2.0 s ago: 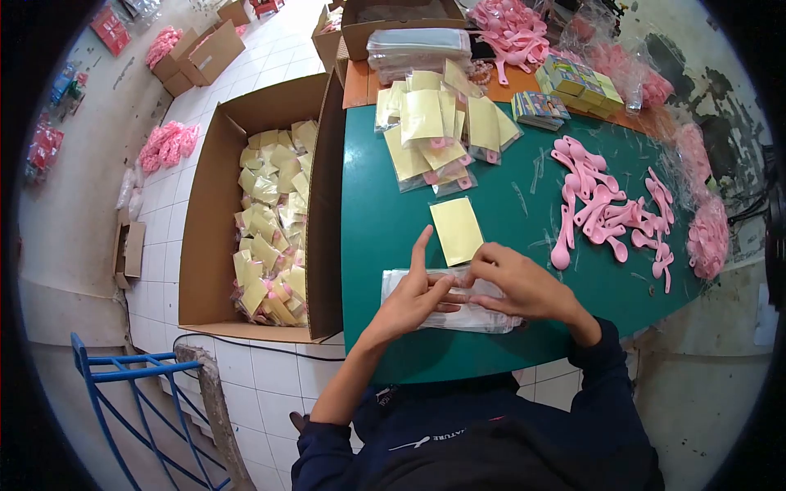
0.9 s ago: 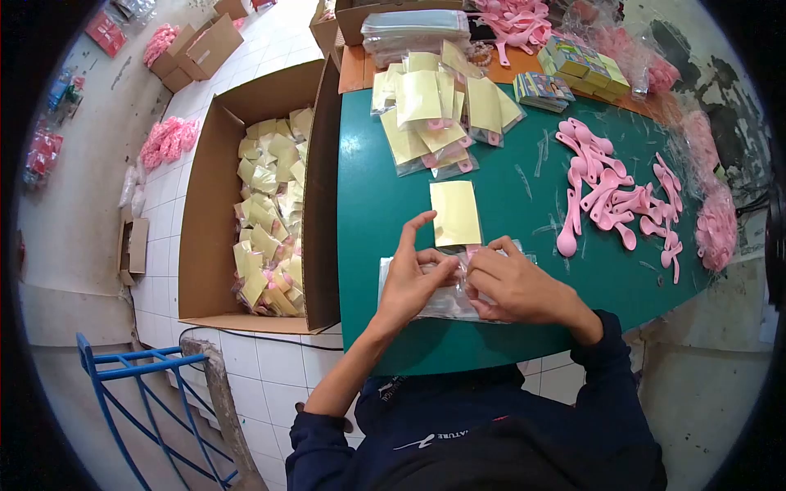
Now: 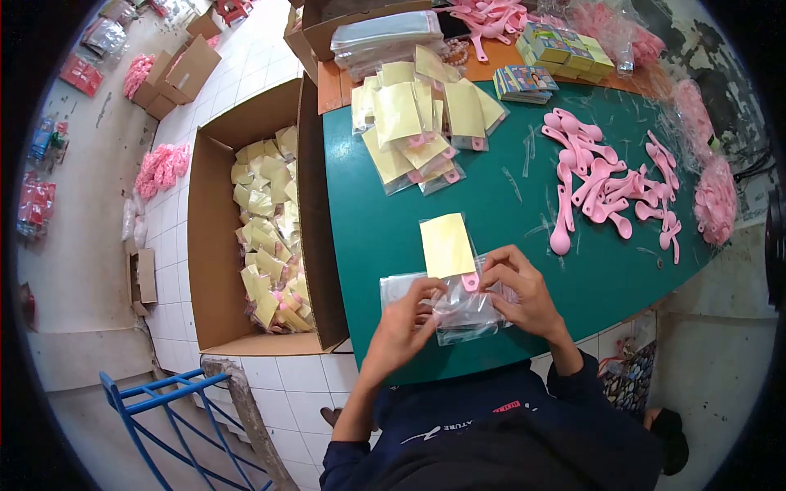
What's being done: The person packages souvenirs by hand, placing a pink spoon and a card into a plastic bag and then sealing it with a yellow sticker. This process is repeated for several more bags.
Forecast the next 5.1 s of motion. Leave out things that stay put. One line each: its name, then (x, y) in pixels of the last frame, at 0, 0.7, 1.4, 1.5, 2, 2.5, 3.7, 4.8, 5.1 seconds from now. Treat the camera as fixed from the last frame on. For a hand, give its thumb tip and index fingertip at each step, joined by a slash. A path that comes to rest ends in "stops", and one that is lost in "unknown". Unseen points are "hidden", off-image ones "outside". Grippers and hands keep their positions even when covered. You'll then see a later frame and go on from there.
filled clear packet with yellow-backed card and pink spoon: (448, 252) (447, 253) (428, 161) (409, 102) stops
pink plastic spoon: (566, 178) (566, 178) (566, 178) (565, 182) (561, 199) (532, 248) (505, 255) (372, 274) (399, 272)
clear plastic bag: hidden hidden hidden (462, 275) (464, 278) (461, 264) (483, 248) (362, 251) (388, 227)
left hand: (438, 310)/(439, 285) (449, 295)/(438, 288) (435, 208)/(410, 163) (418, 185)/(394, 149) (475, 260)/(471, 250) (466, 258)/(461, 248) (488, 237)/(503, 239) (321, 247)/(359, 240) (361, 215)/(397, 216)
right hand: (486, 296)/(485, 284) (481, 269)/(485, 268) (516, 200)/(514, 171) (555, 187)/(558, 172) (569, 215)/(577, 206) (553, 235)/(559, 224) (528, 234)/(533, 213) (549, 72)/(558, 73) (551, 72)/(558, 70)

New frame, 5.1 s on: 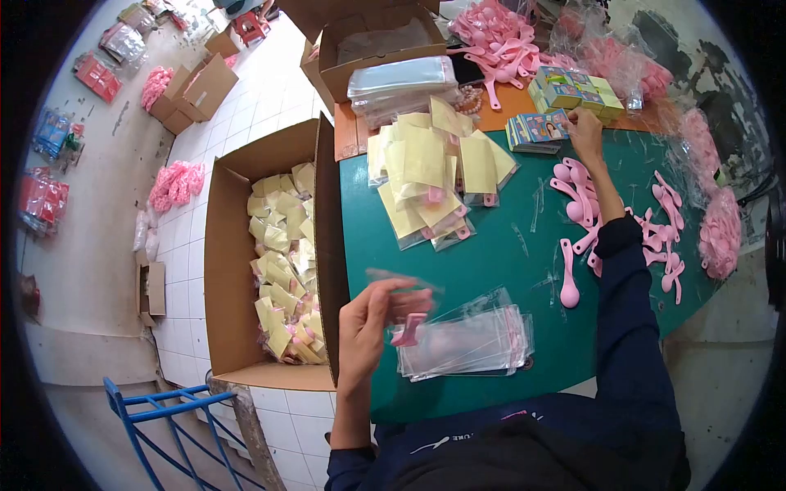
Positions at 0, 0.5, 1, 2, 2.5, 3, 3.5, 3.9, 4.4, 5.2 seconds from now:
pink plastic spoon: (410, 329) (426, 316) (447, 310) (438, 340) (458, 330) (461, 326) (449, 330) (461, 324) (470, 322) (454, 308)
clear plastic bag: (403, 304) (427, 289) (462, 289) (452, 321) (474, 311) (473, 311) (464, 313) (466, 310) (466, 309) (443, 291)
picture card with yellow back: (547, 126) (545, 120) (533, 218) (465, 309) (483, 303) (479, 307) (467, 308) (469, 305) (471, 304) (444, 284)
left hand: (378, 285)/(410, 283) (416, 269)/(442, 267) (457, 267)/(476, 274) (438, 302)/(443, 306) (473, 292)/(483, 276) (478, 298)/(480, 252) (436, 327)/(447, 283) (438, 332)/(435, 275) (436, 322)/(434, 280) (439, 332)/(415, 293)
right hand: (562, 120)/(569, 118) (565, 118)/(564, 116) (569, 204)/(565, 195) (619, 132)/(614, 114) (500, 297)/(499, 288) (493, 306)/(495, 290) (497, 304)/(497, 289) (497, 305)/(507, 298) (504, 304)/(509, 304) (471, 349)/(453, 317)

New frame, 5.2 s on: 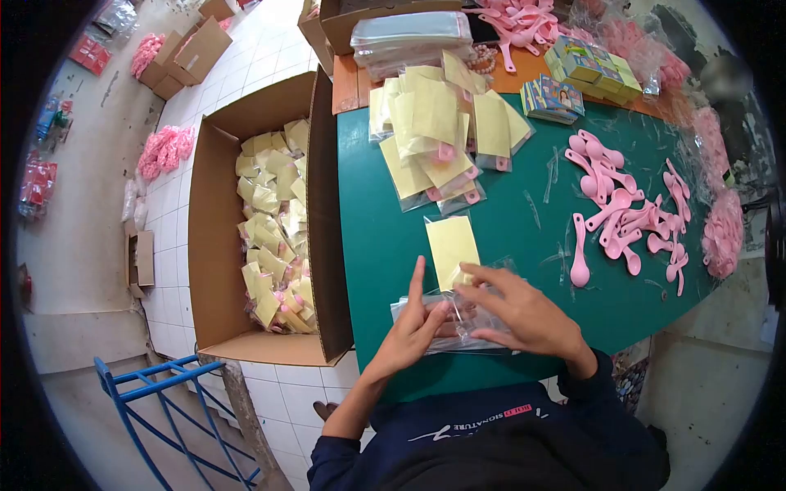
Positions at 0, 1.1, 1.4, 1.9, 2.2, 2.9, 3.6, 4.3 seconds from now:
pink plastic spoon: (464, 280) (471, 280) (469, 277) (463, 276) (459, 276) (476, 259) (471, 262) (469, 263)
left hand: (444, 305)/(418, 260) (455, 331)/(437, 285) (451, 327)/(435, 285) (432, 317)/(444, 310) (428, 319)/(442, 314) (430, 316)/(435, 291) (449, 304)/(442, 297) (445, 292)/(436, 285)
right hand: (481, 327)/(464, 290) (464, 347)/(468, 336) (463, 351)/(466, 340) (527, 343)/(525, 329) (622, 195)/(616, 187) (494, 291)/(499, 276) (488, 286)/(485, 279) (484, 273)/(491, 269)

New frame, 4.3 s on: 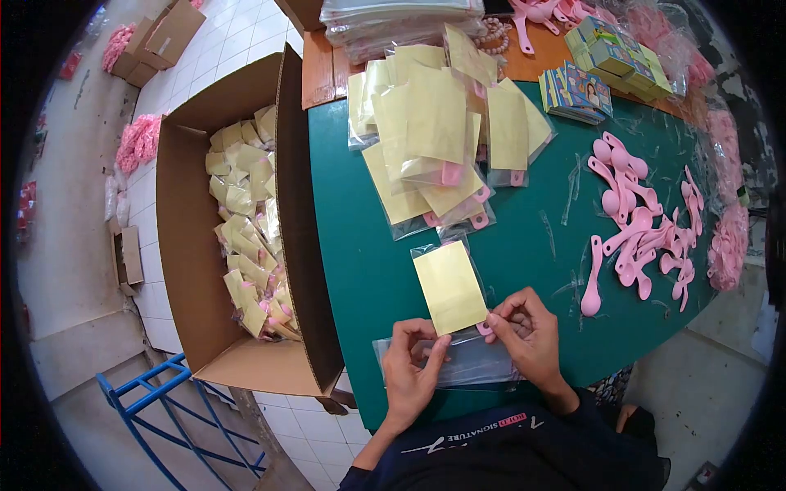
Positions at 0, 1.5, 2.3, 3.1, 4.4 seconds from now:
clear plastic bag: (451, 288) (388, 76) stops
picture card with yellow back: (450, 287) (386, 73) stops
pink plastic spoon: (593, 276) (585, 268) (590, 263) (567, 322) (529, 339)
clear plastic bag: hidden (465, 352) (465, 352) (471, 351) (496, 343)
left hand: (445, 338)/(435, 330) (486, 158)/(468, 117) (488, 157)/(469, 107) (487, 341)/(487, 328) (496, 348)/(505, 336)
right hand: (490, 319)/(498, 313) (590, 258)/(596, 231) (603, 255)/(613, 221) (607, 318)/(612, 303) (579, 328)/(587, 314)

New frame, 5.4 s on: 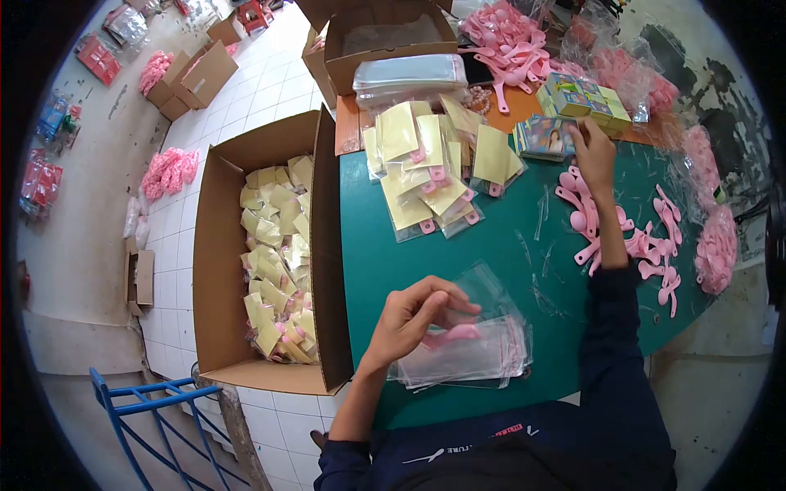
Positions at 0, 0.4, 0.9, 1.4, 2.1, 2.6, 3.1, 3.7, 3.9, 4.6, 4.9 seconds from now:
pink plastic spoon: (450, 334) (455, 321) (454, 321) (461, 323) (466, 331) (479, 305) (457, 320) (478, 299) (464, 303) (462, 308) (455, 307)
clear plastic bag: (464, 307) (463, 291) (462, 298) (472, 301) (478, 313) (481, 290) (436, 310) (464, 289) (457, 293) (453, 295) (445, 296)
picture card with yellow back: (550, 136) (519, 278) (513, 273) (518, 283) (493, 306) (480, 284) (433, 305) (462, 281) (456, 285) (452, 288) (445, 288)
left hand: (443, 294)/(463, 299) (453, 278)/(470, 283) (455, 279)/(469, 287) (461, 283)/(471, 289) (480, 304)/(479, 284) (453, 313)/(446, 257) (440, 339)/(424, 302) (446, 351)/(428, 308) (443, 356)/(426, 314) (444, 352)/(426, 303) (429, 346)/(422, 308)
right hand: (571, 129)/(570, 133) (545, 259)/(546, 246) (543, 253)/(540, 244) (544, 256)/(546, 244) (491, 307)/(502, 290) (507, 281)/(523, 276) (486, 363)/(467, 331) (481, 311)/(478, 288) (480, 324)/(480, 302) (460, 378)/(459, 367) (483, 399)/(479, 387)

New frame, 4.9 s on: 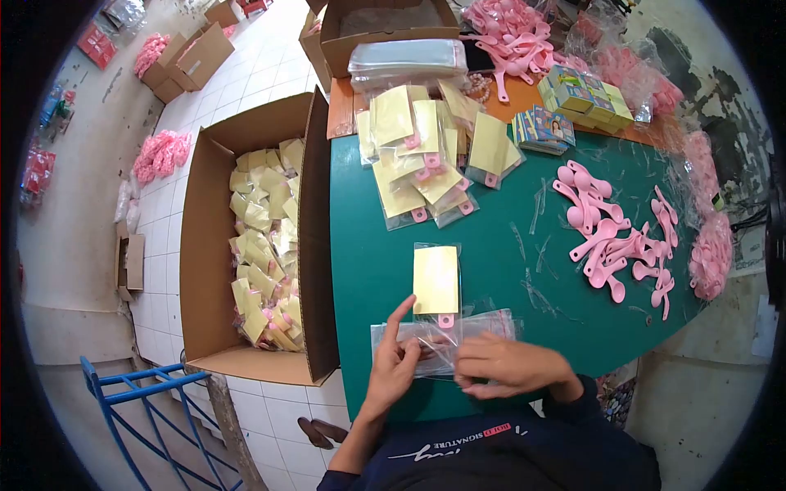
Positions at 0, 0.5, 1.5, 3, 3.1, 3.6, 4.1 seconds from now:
clear plastic bag: (436, 288) (439, 289) (445, 288) (445, 126) (445, 116) stops
picture card with yellow back: (436, 280) (438, 281) (443, 286) (444, 119) (445, 112) stops
pink plastic spoon: (594, 239) (594, 239) (594, 239) (594, 239) (594, 239) (595, 240) (549, 275)
left hand: (417, 340)/(412, 300) (430, 345)/(451, 341) (442, 339)/(436, 330) (406, 193)/(400, 163) (395, 197)/(412, 175) (451, 282)/(445, 256) (465, 325)/(464, 301)
right hand: (472, 397)/(468, 385) (559, 273)/(561, 237) (477, 317)/(478, 317) (568, 255)/(558, 236) (590, 254)/(579, 237) (588, 249)/(584, 239) (580, 257)/(578, 246)

